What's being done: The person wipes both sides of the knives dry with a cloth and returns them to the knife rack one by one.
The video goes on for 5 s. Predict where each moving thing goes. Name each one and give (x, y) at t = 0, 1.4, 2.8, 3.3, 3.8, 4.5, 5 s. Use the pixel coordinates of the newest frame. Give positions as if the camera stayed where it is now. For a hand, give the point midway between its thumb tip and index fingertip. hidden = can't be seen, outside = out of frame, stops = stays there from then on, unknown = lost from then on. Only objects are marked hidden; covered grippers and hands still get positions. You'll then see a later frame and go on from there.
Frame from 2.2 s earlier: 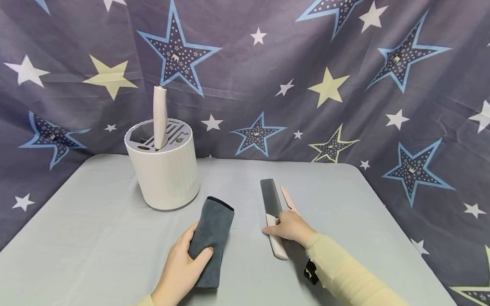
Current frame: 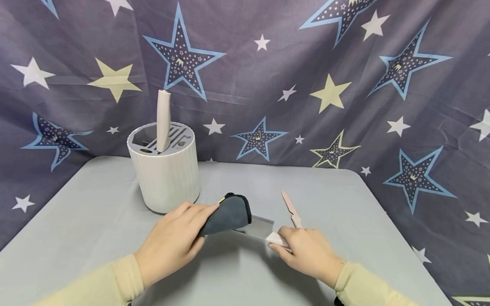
dark gray cloth with yellow lining: (218, 218) (228, 230) (222, 235) (218, 235) (214, 233) (210, 233) (208, 232)
broad cleaver with white handle: (259, 229) hidden (257, 247) stops
left hand: (204, 216) (241, 239) (232, 241) (229, 241) (226, 240) (220, 240) (218, 238)
right hand: (271, 243) (262, 249) (261, 254) (262, 256) (263, 256) stops

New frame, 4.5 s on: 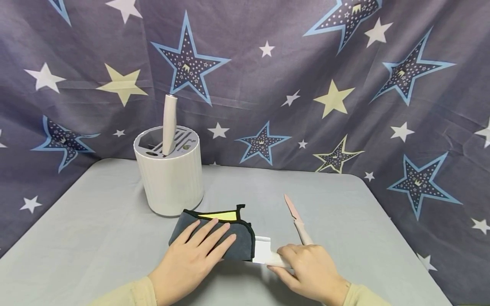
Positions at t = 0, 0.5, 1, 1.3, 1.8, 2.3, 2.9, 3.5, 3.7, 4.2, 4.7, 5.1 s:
dark gray cloth with yellow lining: (214, 236) (212, 236) (210, 235) (210, 235) (208, 236) (203, 236) (206, 236) (212, 238) (213, 239) (217, 240) (222, 241) (228, 242)
left hand: (223, 243) (222, 242) (216, 238) (215, 237) (214, 240) (209, 240) (214, 242) (220, 244) (221, 246) (226, 249) (231, 250) (238, 253)

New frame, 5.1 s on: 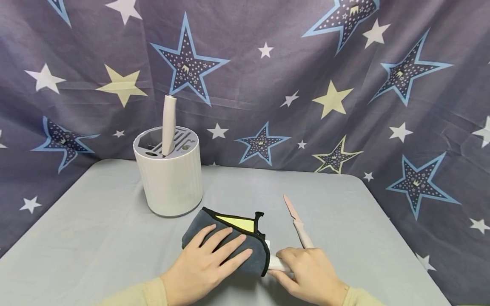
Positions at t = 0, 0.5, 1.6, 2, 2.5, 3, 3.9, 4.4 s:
dark gray cloth with yellow lining: (227, 242) (235, 245) (229, 241) (224, 239) (215, 236) (208, 233) (204, 217) (194, 219)
left hand: (237, 253) (245, 255) (238, 251) (232, 249) (223, 244) (214, 238) (192, 216) (177, 206)

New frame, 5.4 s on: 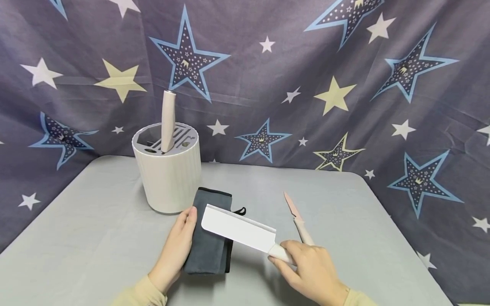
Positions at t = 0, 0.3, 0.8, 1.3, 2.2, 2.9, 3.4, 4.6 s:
dark gray cloth with yellow lining: (210, 232) (216, 237) (225, 241) (227, 244) (233, 252) (237, 256) stops
broad cleaver with white handle: (263, 239) (263, 235) (264, 234) (265, 234) (261, 234) (254, 235) stops
left hand: (190, 205) (203, 214) (218, 227) (219, 227) (227, 233) (232, 240) (235, 245) (233, 245)

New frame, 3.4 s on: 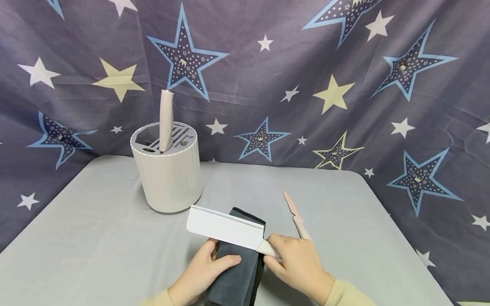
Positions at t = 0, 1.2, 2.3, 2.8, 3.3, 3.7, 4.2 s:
dark gray cloth with yellow lining: (238, 258) (237, 257) (231, 253) (228, 251) (224, 250) (222, 249) (218, 248)
broad cleaver with white handle: (250, 236) (251, 237) (258, 238) (261, 239) (265, 240) (269, 242) (271, 243)
left hand: (234, 244) (232, 244) (225, 239) (222, 234) (219, 233) (215, 230) (211, 230)
right hand: (263, 251) (265, 251) (272, 254) (275, 255) (279, 256) (282, 258) (285, 259)

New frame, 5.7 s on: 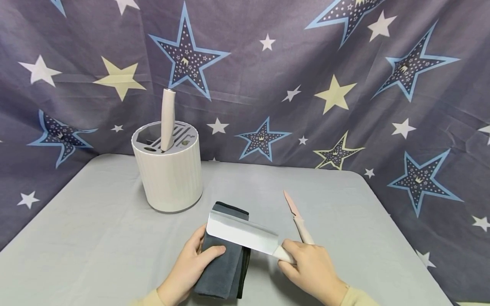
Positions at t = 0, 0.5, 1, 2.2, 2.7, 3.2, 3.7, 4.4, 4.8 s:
dark gray cloth with yellow lining: (224, 250) (226, 252) (228, 255) (231, 255) (230, 249) (222, 241) (221, 235) (233, 222) (239, 222)
broad cleaver with white handle: (266, 241) (260, 240) (253, 240) (243, 231) (246, 221) (256, 210) (260, 205) (248, 208) (249, 206)
left hand: (218, 233) (221, 235) (224, 239) (225, 234) (223, 230) (213, 224) (212, 221) (226, 212) (236, 213)
right hand: (279, 258) (273, 256) (266, 257) (251, 255) (245, 248) (248, 230) (253, 221) (240, 223) (239, 221)

